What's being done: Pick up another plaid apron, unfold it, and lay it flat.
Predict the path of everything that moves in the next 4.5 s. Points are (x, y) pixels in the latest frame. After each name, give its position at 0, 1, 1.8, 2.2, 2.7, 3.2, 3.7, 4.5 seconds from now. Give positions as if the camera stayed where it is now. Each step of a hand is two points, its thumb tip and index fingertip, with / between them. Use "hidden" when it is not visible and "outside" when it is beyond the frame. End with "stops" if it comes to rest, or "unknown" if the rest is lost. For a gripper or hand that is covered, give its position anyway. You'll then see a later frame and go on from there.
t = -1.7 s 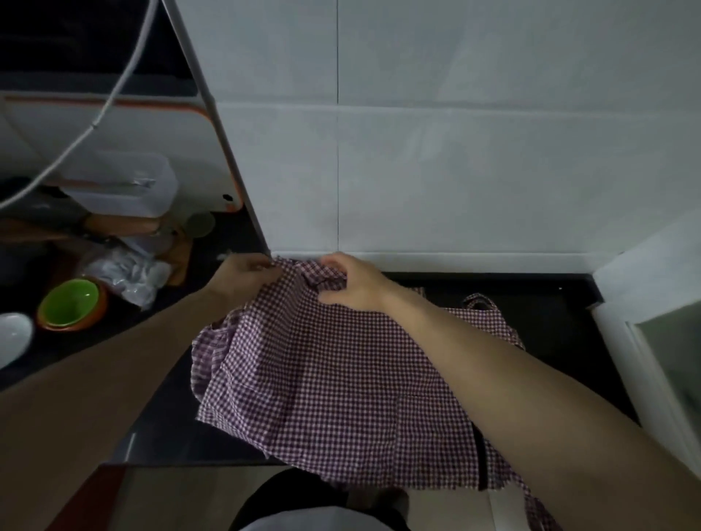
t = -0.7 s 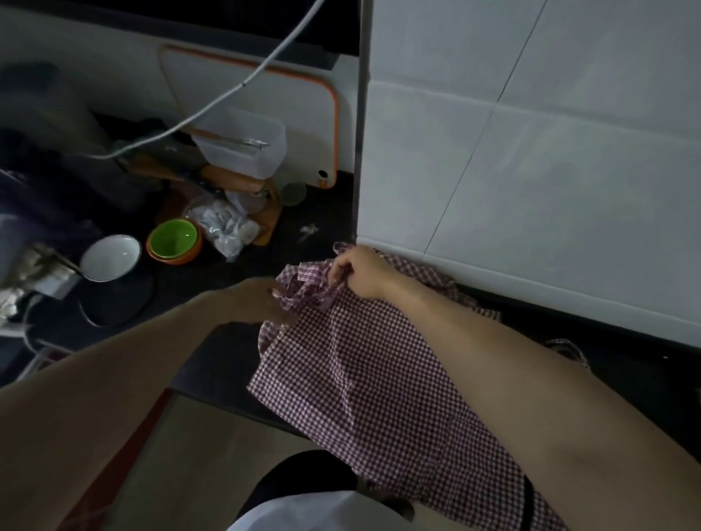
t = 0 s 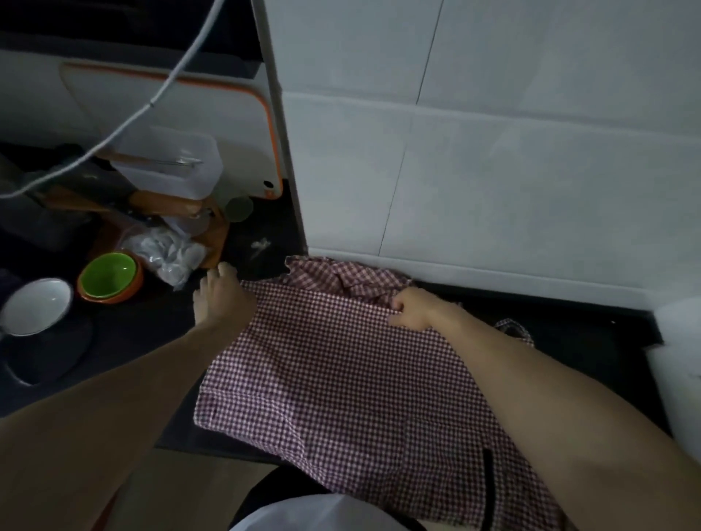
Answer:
purple checked apron with daisy: (378, 400) (419, 411) (437, 430) (451, 435) (466, 430) (450, 433) (453, 431) (455, 417)
left hand: (247, 287)/(238, 275) (386, 320)/(381, 308) (506, 405)/(511, 364) (517, 413)/(516, 366) unknown
right hand: (391, 320)/(396, 319) (520, 368)/(530, 344) (614, 475)/(598, 467) outside outside (615, 446)/(620, 387) (633, 400)/(651, 393) (536, 400)/(537, 374)

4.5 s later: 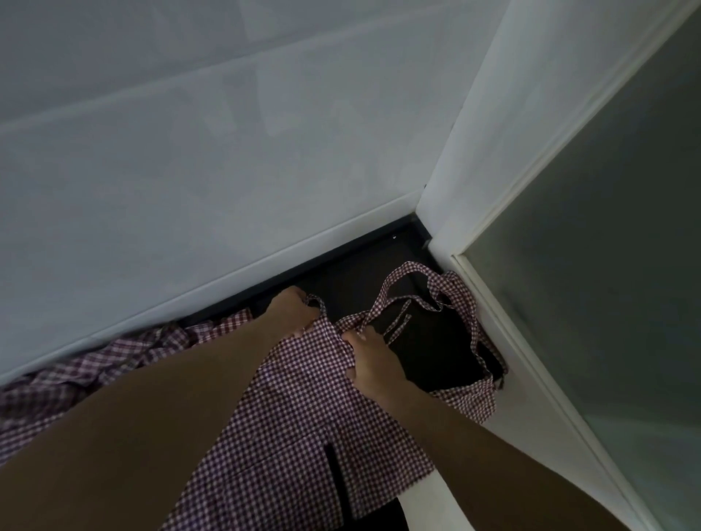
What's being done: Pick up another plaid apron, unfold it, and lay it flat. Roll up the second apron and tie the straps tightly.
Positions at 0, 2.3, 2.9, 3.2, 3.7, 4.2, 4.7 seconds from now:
purple checked apron with daisy: (279, 438) (299, 448) (298, 451) (300, 448) (298, 451) (272, 416) (257, 420)
left hand: (319, 311)/(308, 302) (361, 386)/(339, 324) (372, 387)/(340, 325) (368, 388)/(339, 325) (359, 376)/(311, 323) (387, 430)/(360, 355) (375, 446)/(350, 362)
right hand: (349, 363)/(343, 335) (464, 393)/(489, 410) (469, 429)/(469, 413) (477, 409)/(496, 418) (473, 357)/(477, 356) (478, 399)/(485, 383) (447, 346)/(453, 325)

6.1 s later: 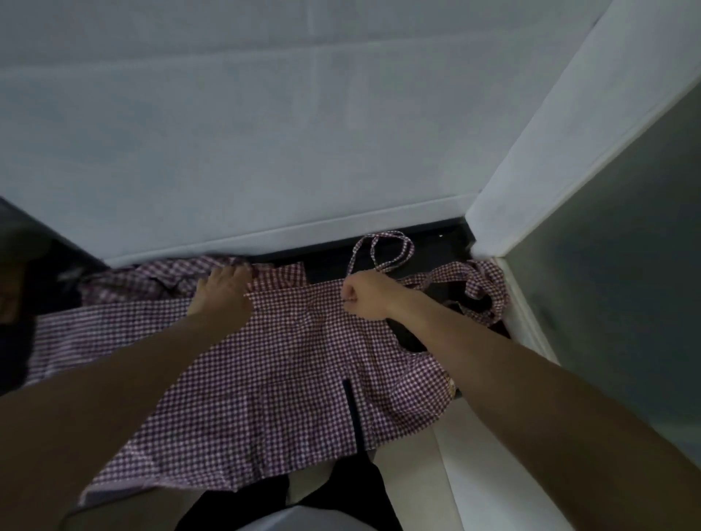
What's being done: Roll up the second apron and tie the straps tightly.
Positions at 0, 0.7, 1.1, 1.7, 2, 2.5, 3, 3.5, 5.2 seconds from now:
purple checked apron with daisy: (290, 378) (228, 385) (224, 386) (231, 365) (236, 385) (234, 410) (248, 403) (240, 401) (204, 308)
left hand: (239, 301)/(241, 280) (168, 305)/(170, 302) (151, 324)/(154, 303) (95, 291)/(101, 293) (89, 364)/(94, 364) (81, 468)/(83, 464) (87, 505)/(90, 462) (209, 459)/(185, 441) (30, 374)/(24, 355)
right hand: (343, 304)/(342, 303) (276, 308)/(286, 306) (302, 338)/(307, 314) (325, 279)/(322, 284) (345, 341)/(331, 342) (356, 432)/(339, 423) (333, 439)/(329, 405) (320, 380)/(320, 375) (354, 261)/(349, 258)

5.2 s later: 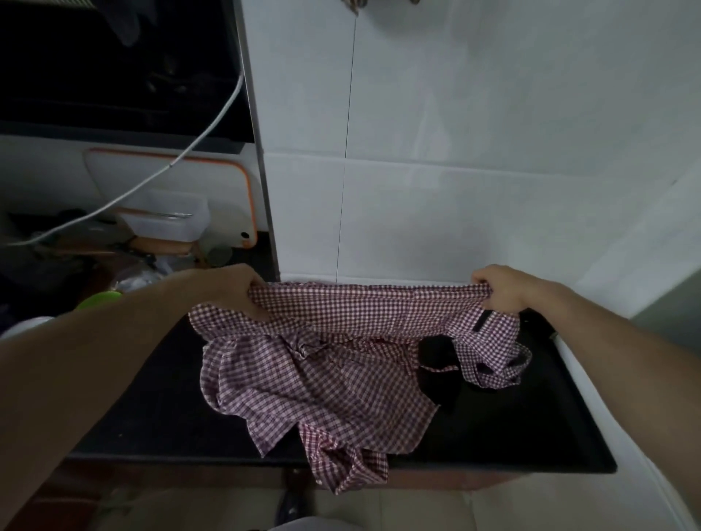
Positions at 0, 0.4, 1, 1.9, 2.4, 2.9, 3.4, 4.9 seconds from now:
purple checked apron with daisy: (378, 309) (372, 300) (358, 364) (337, 359) (348, 361) (348, 356) (364, 365) (383, 367)
left hand: (269, 321)/(265, 309) (248, 292)/(237, 286) (232, 331)/(207, 332) (210, 309)/(197, 301) (342, 375)/(339, 339) (396, 367)/(390, 351) (427, 402)/(400, 366) (433, 404)/(398, 359)
right hand: (484, 303)/(479, 302) (479, 301)/(473, 296) (421, 408)/(428, 410) (364, 344)/(368, 327) (346, 378)/(364, 345) (477, 344)/(478, 332) (535, 365)/(530, 361) (605, 419)/(591, 401)

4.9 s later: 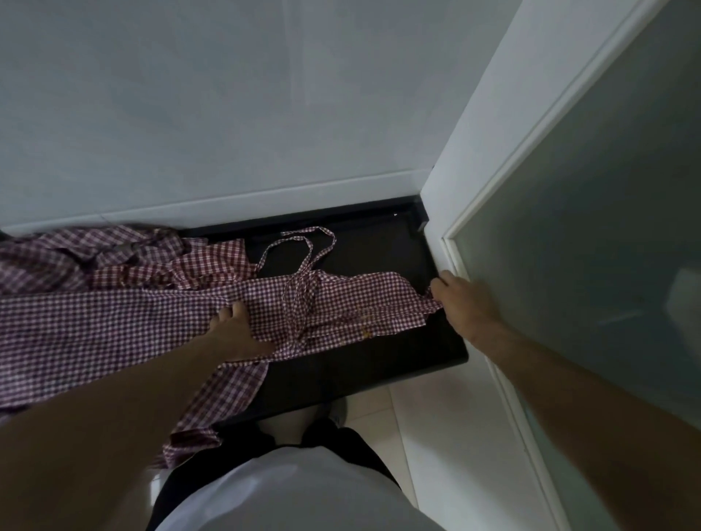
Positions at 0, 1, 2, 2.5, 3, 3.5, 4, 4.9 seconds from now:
purple checked apron with daisy: (192, 326) (155, 333) (135, 340) (138, 337) (135, 337) (150, 329) (166, 337) (167, 339)
left hand: (276, 346)/(235, 300) (241, 353)/(198, 312) (236, 355)/(190, 315) (236, 355)/(189, 317) (234, 350)/(195, 319) (260, 363)/(272, 367) (268, 427)/(277, 445) (256, 338)/(251, 345)
right hand: (456, 320)/(443, 304) (451, 249)/(452, 247) (313, 322)/(318, 312) (418, 301)/(407, 297) (359, 317)/(354, 295) (299, 338)/(294, 318) stops

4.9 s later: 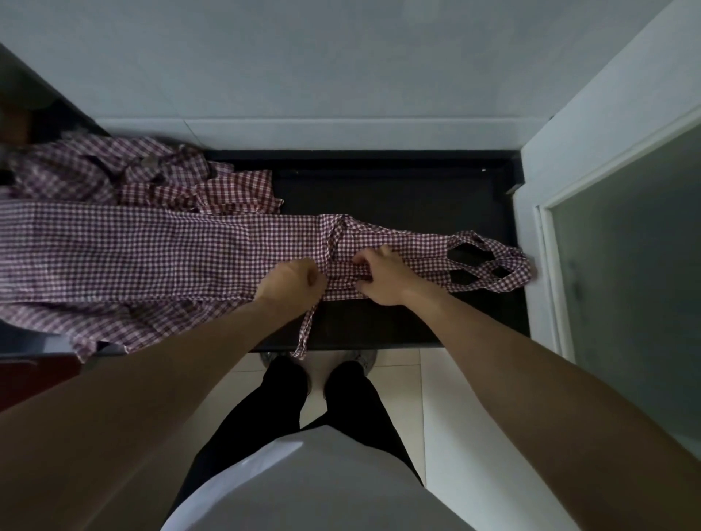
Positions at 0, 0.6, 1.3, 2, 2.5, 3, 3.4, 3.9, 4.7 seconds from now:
purple checked apron with daisy: (235, 257) (233, 257) (270, 262) (199, 263) (201, 262) (206, 268) (211, 270) (209, 272) (215, 276)
left hand: (318, 274)/(312, 281) (297, 297)/(293, 281) (264, 223)/(272, 205) (106, 241)/(116, 200) (76, 237)/(96, 206) (28, 224)/(49, 206) (16, 258)/(36, 231) (67, 281)/(46, 255) (238, 297)/(241, 267)
right hand: (355, 282)/(355, 260) (325, 296)/(325, 278) (397, 292)/(394, 290) (197, 237)/(193, 202) (215, 256)/(228, 225) (251, 249)/(248, 243) (267, 287)/(257, 269) (256, 299)/(256, 281) (274, 309)/(273, 294)

